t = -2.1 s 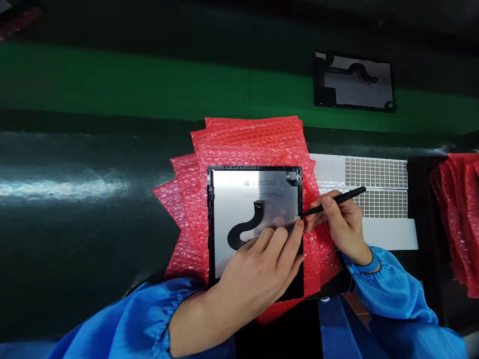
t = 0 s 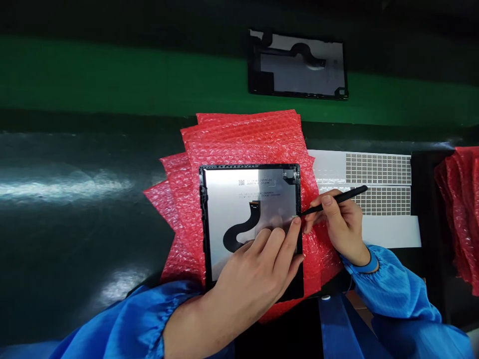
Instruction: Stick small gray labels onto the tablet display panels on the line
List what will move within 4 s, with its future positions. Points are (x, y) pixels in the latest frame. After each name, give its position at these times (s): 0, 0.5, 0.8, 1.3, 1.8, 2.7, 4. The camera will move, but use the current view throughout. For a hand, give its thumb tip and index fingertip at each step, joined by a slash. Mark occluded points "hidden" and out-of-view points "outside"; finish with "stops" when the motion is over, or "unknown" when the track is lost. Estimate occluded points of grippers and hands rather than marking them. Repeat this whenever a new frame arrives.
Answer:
black tweezers: (335, 200) (395, 216) (369, 240) (366, 240) (404, 238) (236, 194) (268, 196)
left hand: (297, 251)/(298, 218) (299, 252)/(298, 217) (327, 284)/(335, 240) (316, 297)/(335, 244) (334, 322)/(338, 266) (257, 275)/(275, 251) (229, 244)/(223, 242)
right hand: (323, 195)/(310, 207) (382, 212)/(369, 214) (356, 236)/(349, 243) (353, 238)/(347, 248) (398, 224)/(380, 234) (211, 187)/(223, 199) (239, 190)/(245, 199)

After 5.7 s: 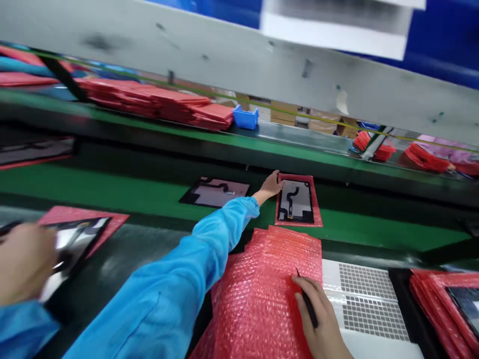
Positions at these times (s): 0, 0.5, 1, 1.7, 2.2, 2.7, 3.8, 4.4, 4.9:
black tweezers: (308, 302) (288, 332) (291, 328) (390, 316) (360, 263) (357, 258) (318, 265) stops
tablet display panel with flex cable: (296, 201) (277, 206) stops
tablet display panel with flex cable: (216, 192) hidden hidden (271, 286) stops
red bubble wrap sleeve: (314, 204) (297, 211) stops
right hand: (298, 298)/(291, 280) (276, 349)/(269, 315) (275, 346)/(275, 310) (385, 313)/(374, 300) (351, 262)/(349, 262) (347, 255)/(346, 258) (312, 264)/(309, 268) (309, 264)/(308, 268) (316, 260)/(313, 263)

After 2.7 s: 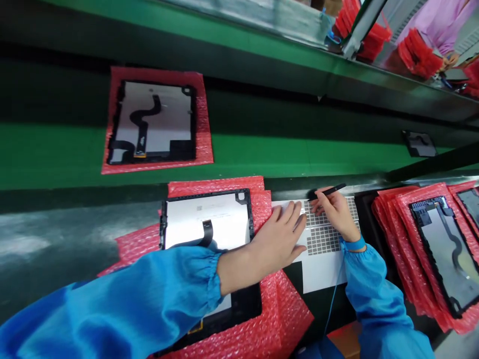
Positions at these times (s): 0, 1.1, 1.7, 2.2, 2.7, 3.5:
black tweezers: (327, 192) (277, 213) (275, 213) (279, 211) (340, 249) (353, 277)
left hand: (304, 247)/(303, 216) (253, 273)/(253, 240) (252, 272)/(252, 240) (253, 269)/(249, 233) (306, 323)/(306, 270) (309, 301)/(307, 256)
right hand: (316, 192)/(315, 194) (267, 216)/(266, 218) (264, 215)/(264, 218) (272, 209)/(272, 211) (328, 249)/(325, 246) (333, 274)/(338, 260)

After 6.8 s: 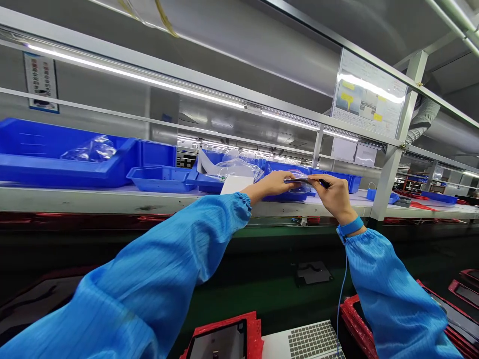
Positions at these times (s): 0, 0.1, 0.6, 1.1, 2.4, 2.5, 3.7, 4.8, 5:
black tweezers: (320, 182) (321, 182) (337, 182) (388, 351) hidden hidden outside outside outside
tablet display panel with flex cable: (313, 272) (313, 272) (313, 272) (313, 272) (289, 273) (288, 273) outside stops
long sheet of small gray labels: (301, 181) (302, 180) (314, 182) (312, 336) outside outside outside stops
left hand: (301, 186)/(299, 183) (304, 187)/(300, 180) (300, 182)/(296, 178) (294, 180)/(292, 168) unknown
right hand: (309, 178)/(305, 179) (310, 179)/(306, 179) (331, 174)/(322, 170) (366, 343)/(372, 354) outside outside (301, 349)/outside outside outside

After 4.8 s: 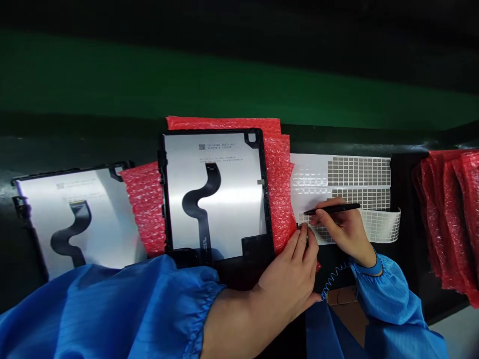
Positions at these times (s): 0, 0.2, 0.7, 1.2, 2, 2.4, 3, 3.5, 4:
black tweezers: (332, 208) (331, 208) (338, 195) (195, 150) (195, 151) (203, 154) (218, 145) (272, 170) (278, 170)
tablet display panel with flex cable: (216, 199) (216, 199) (216, 199) (216, 199) (216, 199) (216, 199) (216, 199) (229, 206) (222, 208)
red bubble wrap sleeve: (277, 199) (277, 199) (277, 199) (277, 199) (277, 199) (277, 199) (200, 304) (232, 280) (226, 289)
left hand: (320, 292)/(312, 244) (319, 295)/(313, 246) (329, 332)/(316, 287) (236, 264)/(232, 204) (232, 273)/(237, 205) (226, 287)/(231, 208) (155, 191)/(166, 206) (145, 188)/(140, 190) (184, 207)/(172, 217)
right hand: (316, 211)/(315, 209) (314, 211)/(314, 209) (318, 190)/(318, 196) (157, 152)/(186, 162) (163, 153)/(186, 163) (174, 156)/(191, 165) (178, 140)/(209, 153) (250, 173)/(256, 166) (259, 167)/(265, 163)

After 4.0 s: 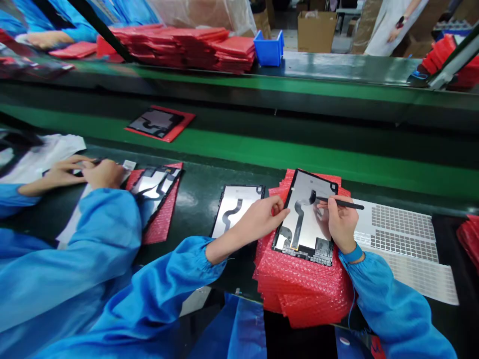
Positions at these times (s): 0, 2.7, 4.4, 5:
black tweezers: (339, 202) (405, 225) (400, 205) (398, 203)
tablet display panel with flex cable: (306, 216) (296, 134) stops
tablet display panel with flex cable: (236, 214) (244, 222) (293, 235) (293, 235)
red bubble wrap sleeve: (298, 269) (298, 154) stops
left hand: (290, 211)/(281, 215) (232, 242)/(214, 243) (320, 231)/(319, 219) (365, 253)/(361, 220)
right hand: (330, 198)/(330, 198) (394, 215)/(391, 214) (391, 203)/(388, 205) (387, 200)/(386, 205)

